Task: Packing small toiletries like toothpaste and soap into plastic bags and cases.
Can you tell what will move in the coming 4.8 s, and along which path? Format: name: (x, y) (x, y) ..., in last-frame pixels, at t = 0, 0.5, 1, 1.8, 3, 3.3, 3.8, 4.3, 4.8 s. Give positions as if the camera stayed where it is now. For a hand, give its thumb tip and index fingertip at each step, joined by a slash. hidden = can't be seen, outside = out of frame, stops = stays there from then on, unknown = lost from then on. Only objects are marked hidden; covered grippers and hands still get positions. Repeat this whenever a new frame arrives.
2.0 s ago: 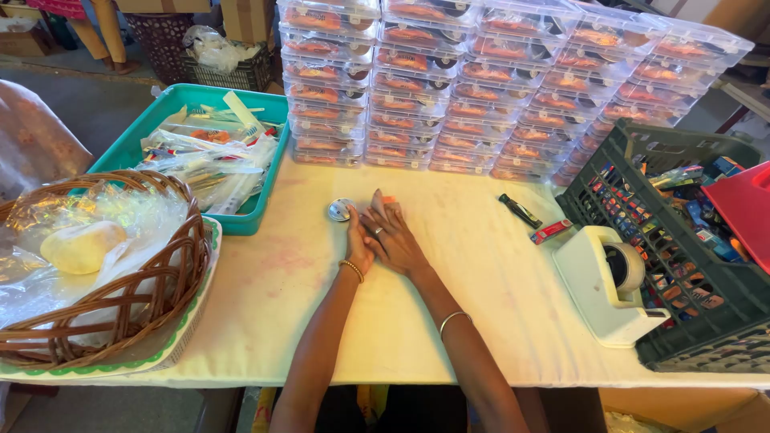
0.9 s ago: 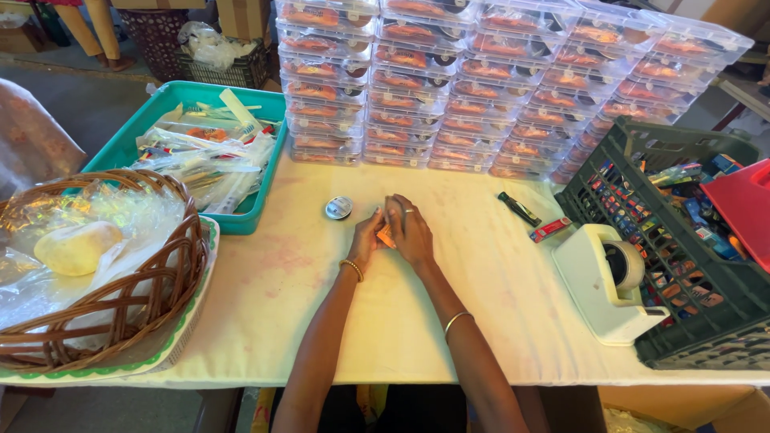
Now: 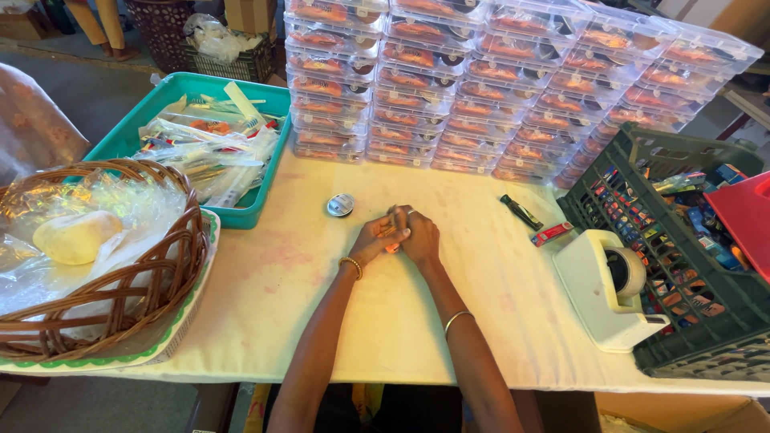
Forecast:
orange soap packet: (392, 245) (398, 221) hidden hidden (388, 241) (372, 193) (390, 245) (370, 193) (377, 230)
small brownish wiping cloth: (399, 215) (409, 194) (402, 196) (397, 196) (407, 208) (379, 201) (393, 214) (384, 199) (398, 203)
left hand: (407, 233)/(404, 230) (398, 221)/(395, 209) (384, 214)/(389, 209) (387, 211)/(397, 206) (367, 200)/(403, 218) (339, 198)/(366, 193) (396, 215)/(406, 221) (352, 197)/(375, 193) (362, 209)/(377, 213)
right hand: (399, 214)/(396, 211) (414, 203)/(405, 198) (388, 213)/(404, 184) (384, 218)/(381, 199) (398, 210)/(398, 212) (360, 229)/(356, 204) (398, 213)/(398, 202) (363, 227)/(362, 202) (379, 215)/(380, 199)

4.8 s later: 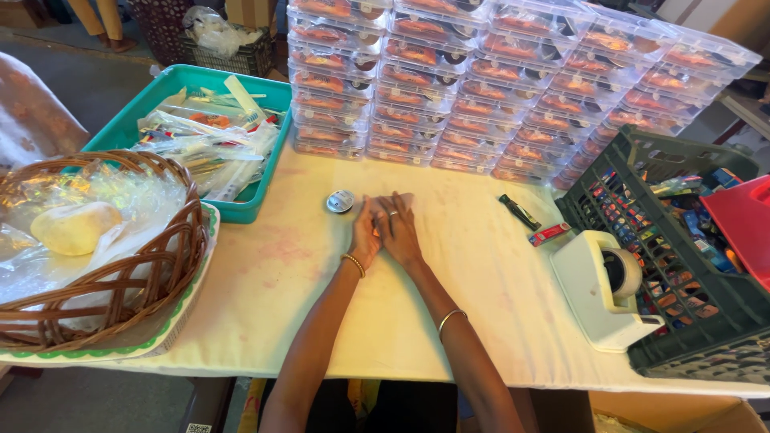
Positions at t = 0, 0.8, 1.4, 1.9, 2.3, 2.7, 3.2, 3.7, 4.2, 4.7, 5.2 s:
orange soap packet: (377, 229) (379, 234) (381, 238) (390, 239) (397, 241) (410, 221) (390, 196) (380, 197) (370, 198) (362, 199) hidden
small brownish wiping cloth: (399, 202) (392, 200) (404, 207) (407, 198) (404, 200) (411, 193) (398, 202) (412, 197) (401, 199) (373, 207) (415, 202)
left hand: (363, 207)/(377, 211) (359, 207)/(371, 211) (380, 204)/(394, 209) (386, 208)/(392, 214) (408, 226)/(412, 217) (412, 226)/(408, 204) (391, 202)/(387, 182) (395, 213)/(411, 203) (375, 208)/(387, 203) (327, 202)/(361, 196) (367, 204)/(398, 208)
right hand: (380, 214)/(381, 198) (371, 225)/(374, 197) (390, 209)/(395, 196) (383, 217)/(390, 192) (411, 200)/(411, 208) (436, 199)/(408, 193) (393, 211)/(389, 197) (412, 200)/(403, 185) (389, 214)/(382, 199) (361, 228)/(355, 212) (393, 209)/(393, 190)

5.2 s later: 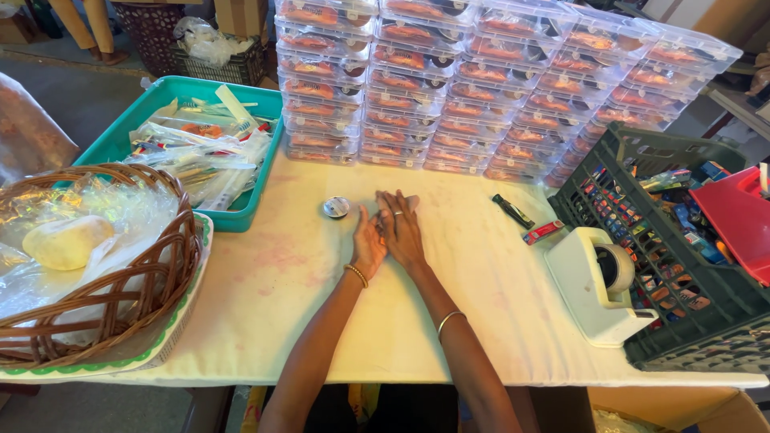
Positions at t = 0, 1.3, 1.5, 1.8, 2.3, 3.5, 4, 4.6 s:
orange soap packet: hidden (374, 236) (368, 199) (376, 236) (368, 237) (369, 242) (373, 244) (378, 246)
small brownish wiping cloth: (405, 203) (400, 204) (379, 206) (405, 203) (395, 200) (382, 213) (377, 206) (387, 215)
left hand: (359, 207)/(389, 209) (373, 210)/(381, 213) (353, 206)/(360, 200) (372, 210)/(385, 212) (369, 209)/(377, 220) (375, 214)/(381, 223) (353, 210)/(358, 208) (388, 221)/(388, 227)
right hand: (384, 211)/(383, 192) (378, 215)/(381, 197) (357, 235)/(359, 207) (384, 214)/(384, 196) (374, 222)/(375, 198) (377, 225)/(378, 212) (361, 227)/(357, 208) (382, 218)/(386, 213)

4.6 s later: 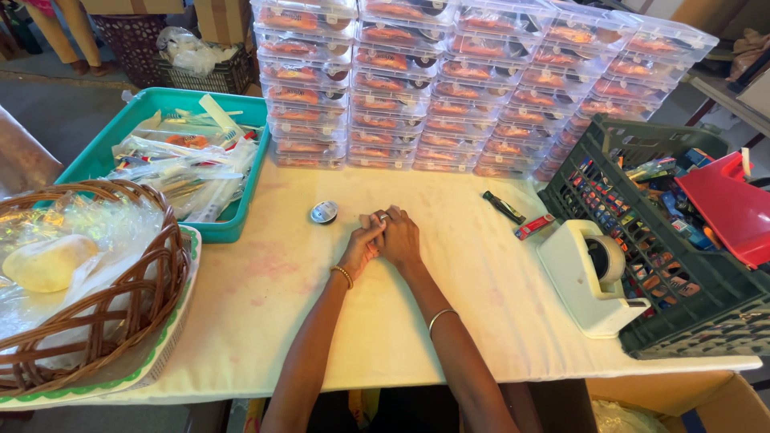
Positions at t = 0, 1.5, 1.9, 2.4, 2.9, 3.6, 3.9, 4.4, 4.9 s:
orange soap packet: (372, 249) hidden hidden (374, 245) (367, 251) (357, 246) (359, 241) stops
small brownish wiping cloth: (379, 218) (345, 220) (363, 216) (382, 211) (366, 213) (361, 207) (379, 208) (388, 208) (371, 210)
left hand: (380, 223)/(380, 230) (340, 210)/(361, 200) (349, 215)/(373, 214) (364, 213)/(382, 210) (370, 220)/(377, 225) (355, 213)/(365, 219) (349, 209)/(361, 214) (357, 212)/(373, 212) (361, 210)/(365, 211)
right hand: (374, 221)/(378, 216) (348, 233)/(342, 210) (364, 230)/(359, 207) (378, 216)/(378, 200) (365, 230)/(364, 213) (359, 225)/(361, 203) (363, 221)/(369, 201) (376, 215)/(378, 201) (365, 223)/(366, 201)

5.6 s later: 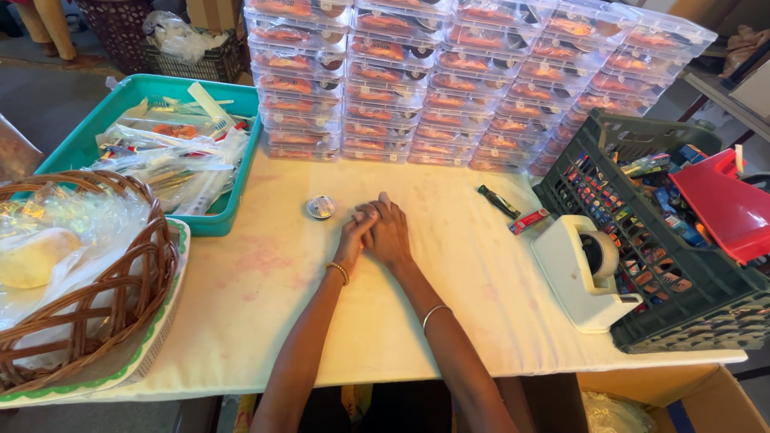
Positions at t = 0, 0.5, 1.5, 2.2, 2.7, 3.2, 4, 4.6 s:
orange soap packet: (360, 221) (365, 211) (284, 214) stops
small brownish wiping cloth: (373, 206) (402, 205) (457, 198) (388, 229) (382, 229) (396, 222) (397, 209) (392, 201)
dark green and black tube: (498, 202) (498, 202) (463, 201) (373, 231) (370, 230) (376, 223) (384, 220) (383, 218)
left hand: (373, 215)/(371, 224) (367, 217)/(363, 196) (369, 228)/(374, 208) (370, 237)/(368, 220) (375, 235)/(368, 221) (373, 232)/(366, 217) (370, 211)/(378, 220) (364, 211)/(374, 215)
right hand: (359, 220)/(359, 207) (413, 198)/(410, 201) (459, 205)/(472, 198) (380, 234)/(388, 229) (382, 234)/(385, 217) (383, 231)/(388, 223) (405, 202)/(408, 200) (406, 202)/(412, 193)

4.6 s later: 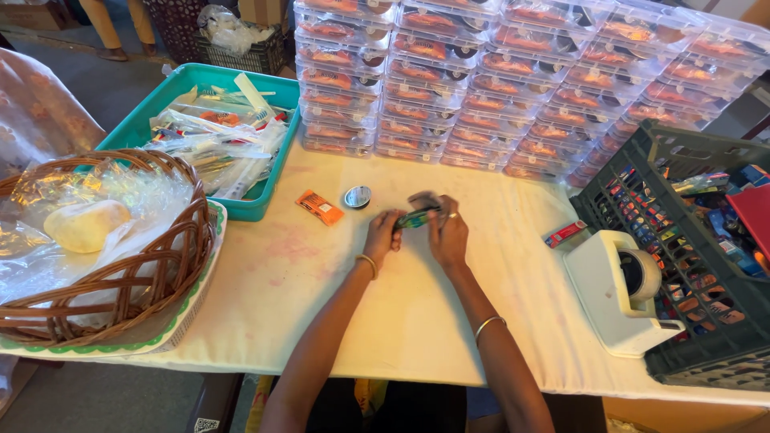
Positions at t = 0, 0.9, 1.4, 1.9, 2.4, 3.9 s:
small brownish wiping cloth: (425, 202) (402, 223) (400, 207) (406, 214) (415, 225) (407, 229)
dark green and black tube: (415, 219) (389, 194) hidden hidden hidden (391, 221)
left hand: (396, 210)/(405, 215) (392, 206)/(389, 197) (391, 218)/(394, 222) (407, 220)/(404, 224) (419, 230)/(400, 230) (395, 212)/(397, 215)
right hand: (439, 205)/(445, 196) (407, 215)/(406, 221) (412, 225)/(421, 195) (407, 220)/(409, 207) (413, 219)/(426, 240) (404, 223)/(421, 222)

